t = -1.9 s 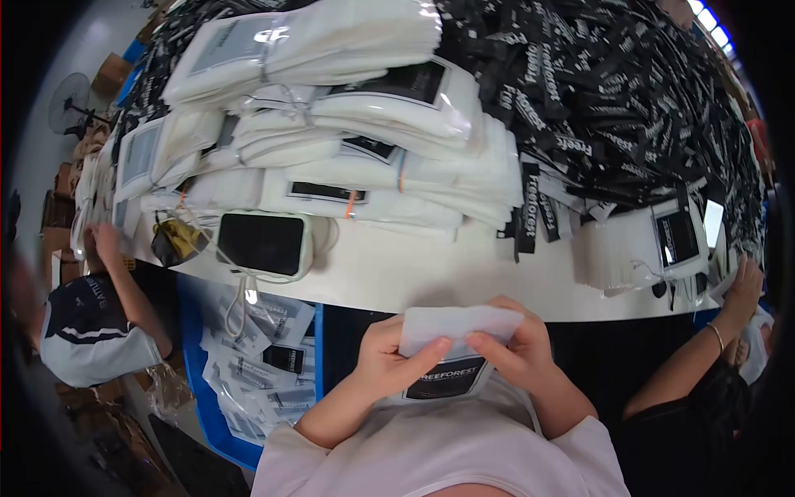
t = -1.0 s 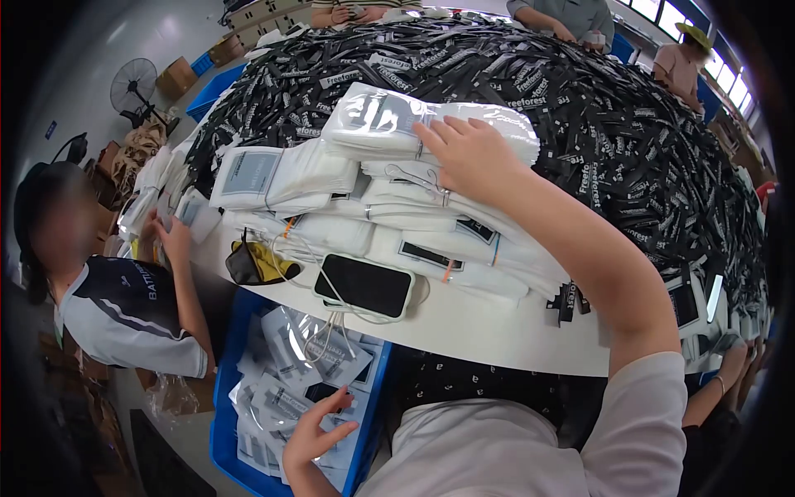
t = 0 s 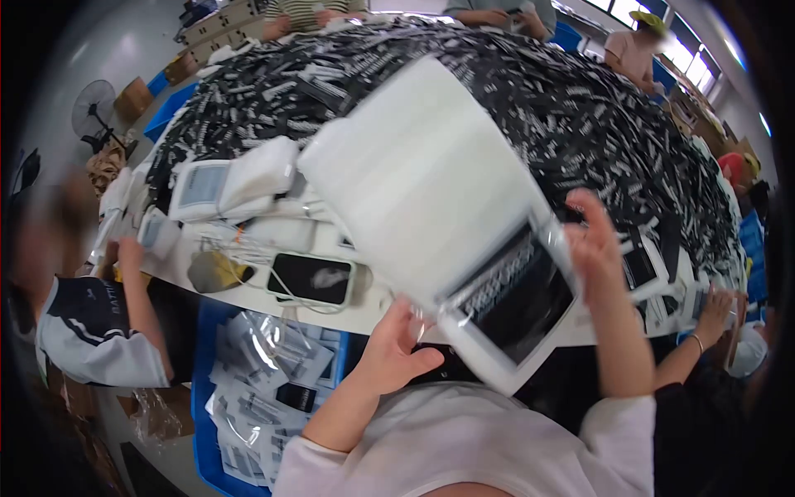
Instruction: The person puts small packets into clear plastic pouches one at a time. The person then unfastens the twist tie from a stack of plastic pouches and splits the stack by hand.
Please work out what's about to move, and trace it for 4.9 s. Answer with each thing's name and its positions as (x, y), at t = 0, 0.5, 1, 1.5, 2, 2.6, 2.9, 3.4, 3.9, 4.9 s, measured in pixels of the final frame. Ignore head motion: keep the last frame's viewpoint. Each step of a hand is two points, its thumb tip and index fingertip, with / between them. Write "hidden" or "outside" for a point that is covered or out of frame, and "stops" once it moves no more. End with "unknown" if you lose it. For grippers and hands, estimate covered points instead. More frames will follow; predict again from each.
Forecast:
stack of clear pouches with black labels: (437, 224) (518, 349) (503, 344) (505, 340) (504, 339) (501, 338) stops
silver twist tie: (435, 232) (497, 369) (485, 346) (478, 345) (477, 351) (478, 346) (476, 347) (486, 347) (478, 348) (476, 348)
left hand: (441, 361)/(429, 290) (508, 397)/(497, 348) (474, 352)/(467, 347) (463, 350)/(464, 346) (471, 359)/(469, 349) (477, 352)/(471, 338) (471, 346)/(470, 341) (470, 362)/(484, 346) (466, 359)/(468, 346) (468, 350)/(463, 340)
right hand: (569, 249)/(563, 194) (551, 373)/(538, 348) (525, 377)/(526, 354) (487, 357)/(496, 344) (488, 360)/(498, 355) (486, 358)/(491, 352) (484, 356)/(488, 350) (493, 363)/(491, 356) (498, 356)/(504, 363) (493, 359)/(502, 363)

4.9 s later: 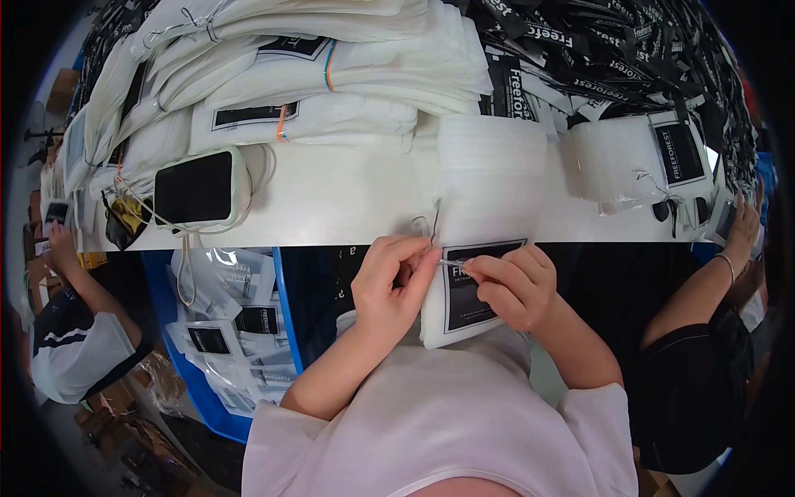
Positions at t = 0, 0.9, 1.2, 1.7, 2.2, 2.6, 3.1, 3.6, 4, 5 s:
stack of clear pouches with black labels: (483, 230) (482, 230) (483, 228) (480, 228) (473, 236) (475, 231) (482, 222) (475, 212) (473, 200) (473, 198)
silver twist tie: (447, 261) (457, 265) (463, 259) (458, 254) (448, 261) (456, 255) (440, 247) (440, 251) (437, 235) (430, 225)
left hand: (434, 259)/(423, 245) (457, 279)/(449, 258) (451, 274)/(448, 255) (450, 285)/(450, 257) (439, 277)/(442, 260) (437, 259)/(436, 254) (369, 271)/(383, 279) (366, 303)/(382, 308) (407, 252)/(401, 241) (405, 226)/(398, 228)
right hand: (478, 276)/(492, 286) (483, 264)/(490, 269) (484, 259)/(486, 256) (479, 253)/(481, 251) (473, 261)/(479, 255) (478, 255)/(481, 250) (487, 249)/(493, 239) (486, 254)/(491, 244) (476, 242)/(479, 234) (465, 233)/(469, 226)

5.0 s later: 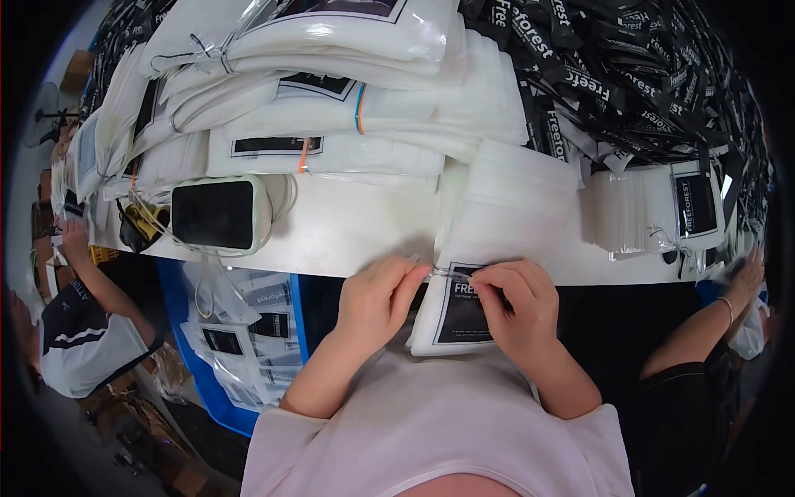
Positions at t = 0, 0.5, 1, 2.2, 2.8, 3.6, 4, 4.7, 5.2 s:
stack of clear pouches with black labels: (491, 251) (493, 252) (491, 248) (496, 254) (497, 251) (517, 276) (446, 308) (445, 309) (495, 316)
silver twist tie: (447, 273) (440, 291) (429, 284) (447, 289) (436, 301) (610, 328) (725, 213) hidden hidden
left hand: (424, 271)/(416, 272) (396, 304)/(402, 311) (392, 283)/(389, 287) (392, 306)/(408, 314) (338, 302)/(356, 286) (486, 336)/(494, 309) (418, 370)/(429, 328) (452, 375)/(436, 330) (426, 358)/(441, 362)
right hand: (479, 282)/(484, 279) (491, 281)/(496, 278) (484, 282)/(487, 280) (489, 288)/(495, 283) (486, 287)/(486, 281) (716, 364)/(707, 360) unknown

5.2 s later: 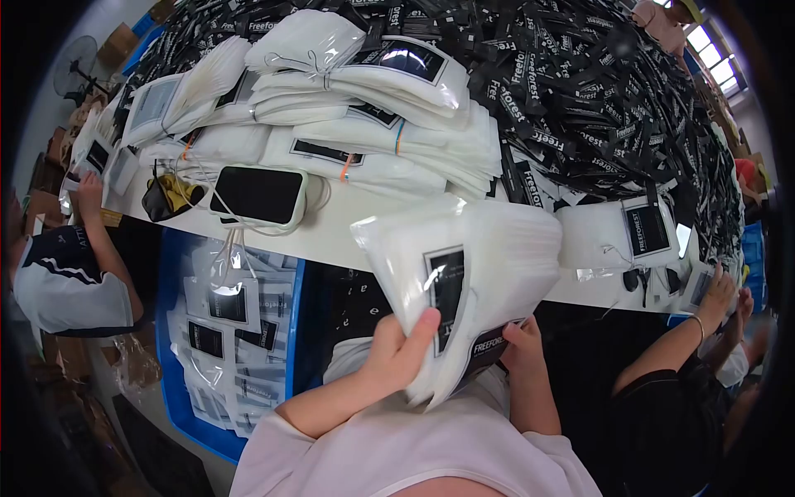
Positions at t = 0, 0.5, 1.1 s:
stack of clear pouches with black labels: (478, 292) (523, 304) (383, 343)
thinner stack of clear pouches with black labels: (420, 283) (449, 248) (427, 220)
left hand: (427, 307)/(436, 325) (435, 284)/(456, 276) (359, 348)/(394, 313)
right hand: (507, 326)/(497, 295) (578, 325)/(580, 335) (559, 313)/(541, 287)

